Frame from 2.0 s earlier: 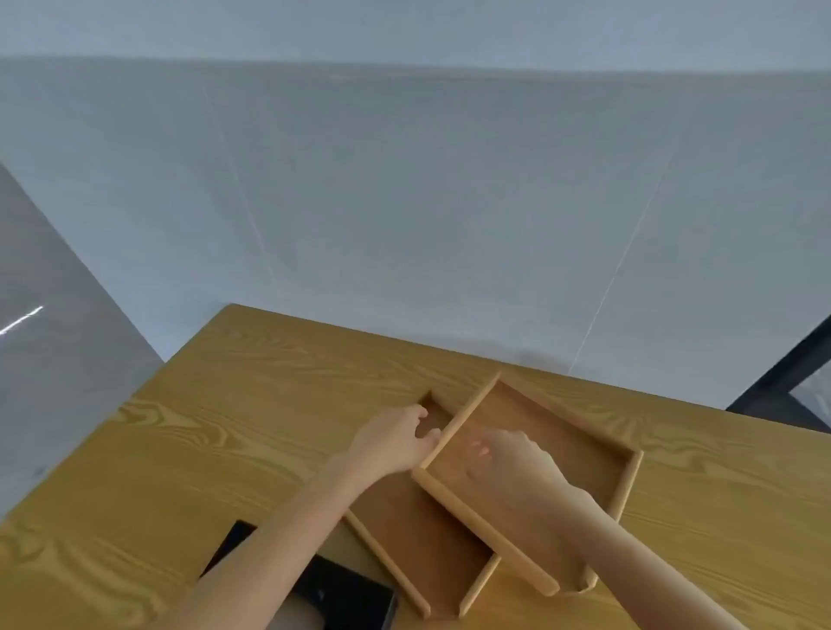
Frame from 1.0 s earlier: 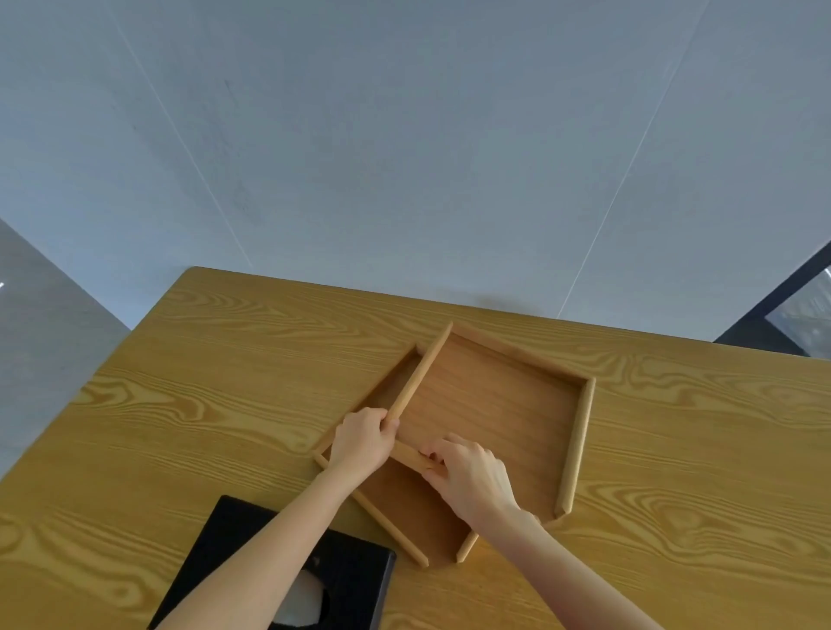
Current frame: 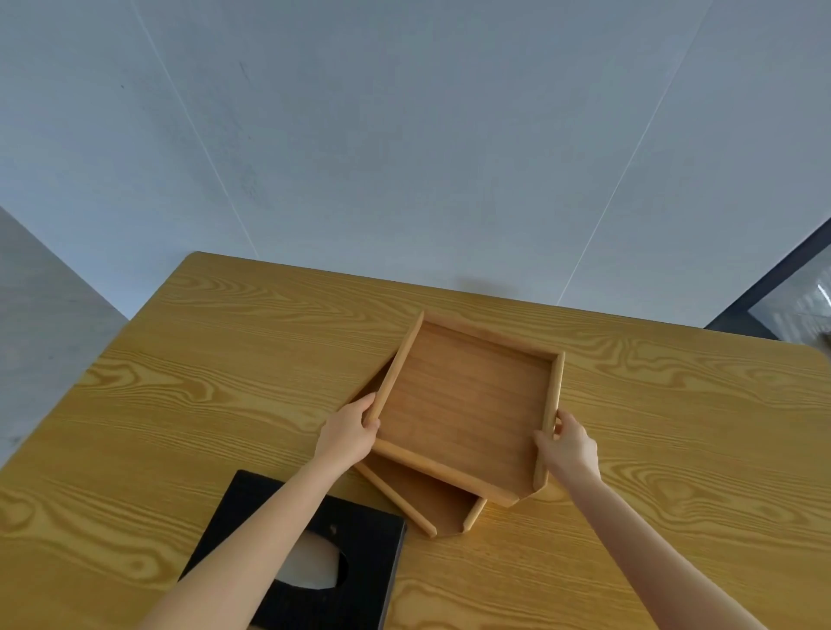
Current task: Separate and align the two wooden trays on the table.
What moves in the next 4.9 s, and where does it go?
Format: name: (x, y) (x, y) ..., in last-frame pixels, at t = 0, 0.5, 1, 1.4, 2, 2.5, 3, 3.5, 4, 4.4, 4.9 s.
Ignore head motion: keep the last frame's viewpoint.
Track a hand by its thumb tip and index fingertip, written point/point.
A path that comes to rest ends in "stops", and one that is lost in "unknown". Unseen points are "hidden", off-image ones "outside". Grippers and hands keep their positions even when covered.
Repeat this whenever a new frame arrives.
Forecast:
square wooden tray: (467, 407) (441, 378) (319, 342) (292, 327) (314, 334) (308, 330) (334, 334) (348, 321) stops
square wooden tray: (435, 444) (435, 444) (435, 444) (435, 444) (435, 444) (435, 444) (435, 444) (435, 444) (435, 444) (455, 435) (463, 432)
left hand: (378, 414)/(373, 386) (336, 387)/(332, 356) (219, 358)/(218, 333) (201, 334)/(203, 317) (233, 343)/(232, 330) (276, 382)/(290, 359) (307, 382)/(323, 370) (319, 369)/(335, 355) (348, 413)/(365, 380) (389, 487)/(409, 462) (412, 481)/(422, 473)
right hand: (542, 434)/(553, 414) (513, 410)/(536, 383) (380, 361)/(406, 341) (341, 339)/(358, 329) (362, 343)/(380, 334) (298, 380)/(298, 368) (337, 380)/(331, 374) (349, 367)/(344, 359) (376, 404)/(380, 376) (416, 512)/(418, 473) (445, 504)/(435, 486)

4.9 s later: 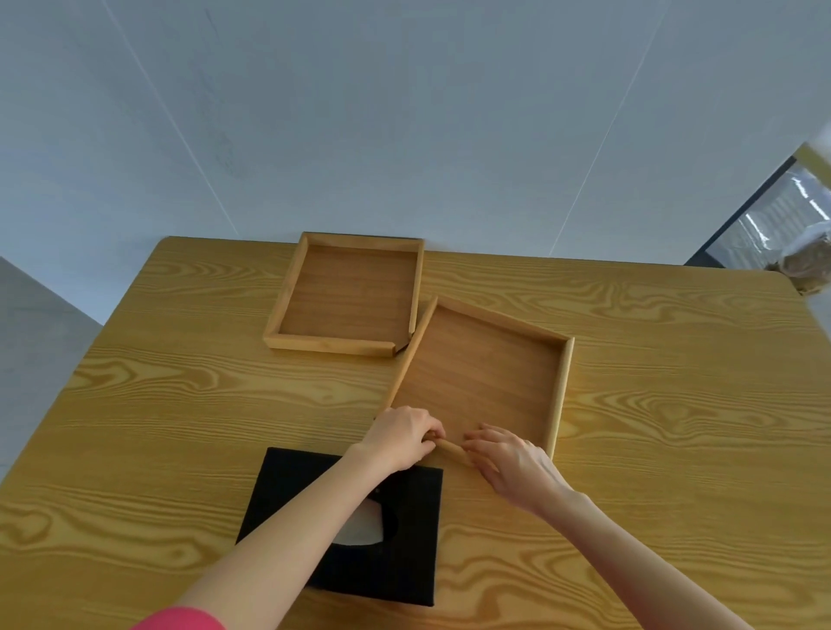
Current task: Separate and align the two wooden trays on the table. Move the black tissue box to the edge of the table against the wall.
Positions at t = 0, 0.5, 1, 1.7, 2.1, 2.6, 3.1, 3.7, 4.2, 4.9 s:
square wooden tray: (480, 384) (487, 345) (485, 301) stops
black tissue box: (340, 523) (340, 523) (340, 523) (340, 523) (340, 523) (350, 518) (372, 472) (373, 470) (305, 447) (194, 321)
left hand: (441, 435)/(447, 428) (451, 390)/(462, 380) (454, 342)/(463, 333) (432, 371)/(441, 350) (378, 451)/(383, 415) (356, 480)/(366, 434) (357, 442)/(356, 393) (315, 468)/(297, 454) (235, 442)/(228, 437) (121, 306)/(126, 305)
right hand: (475, 451)/(461, 437) (504, 403)/(495, 393) (505, 353)/(494, 344) (474, 369)/(467, 339) (383, 468)/(381, 429) (378, 495)/(373, 444) (394, 450)/(396, 402) (428, 466)/(439, 453) (353, 435)/(366, 421) (243, 310)/(260, 298)

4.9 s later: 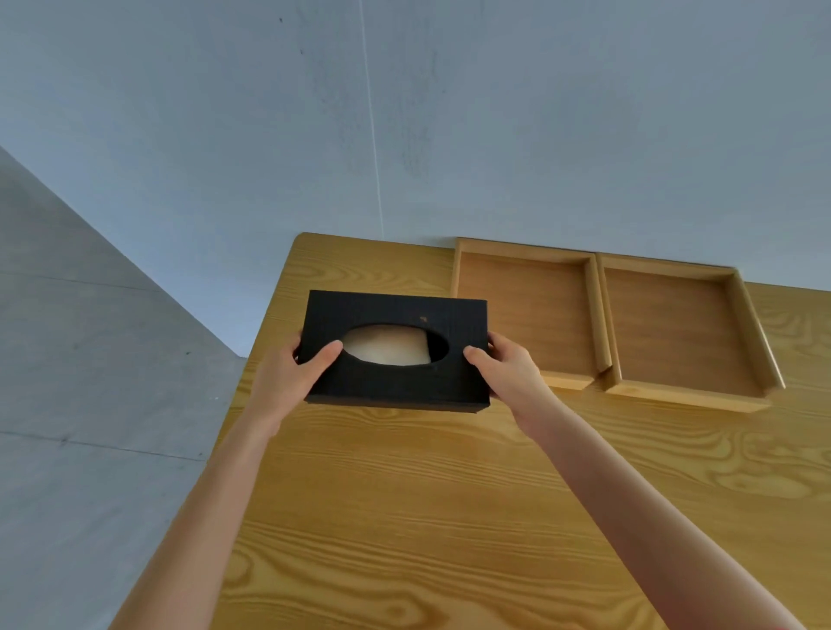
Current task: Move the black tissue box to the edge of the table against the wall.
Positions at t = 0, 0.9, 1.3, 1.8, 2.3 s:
black tissue box: (395, 348) (362, 310) (358, 309) (351, 273) (345, 244)
left hand: (339, 335)/(325, 327) (324, 304)/(293, 273) (370, 340)/(323, 291) (361, 297)/(325, 264) (349, 273)/(320, 232)
right hand: (468, 344)/(470, 326) (399, 310)/(426, 284) (404, 358)/(411, 298) (385, 310)/(400, 259) (376, 282)/(389, 233)

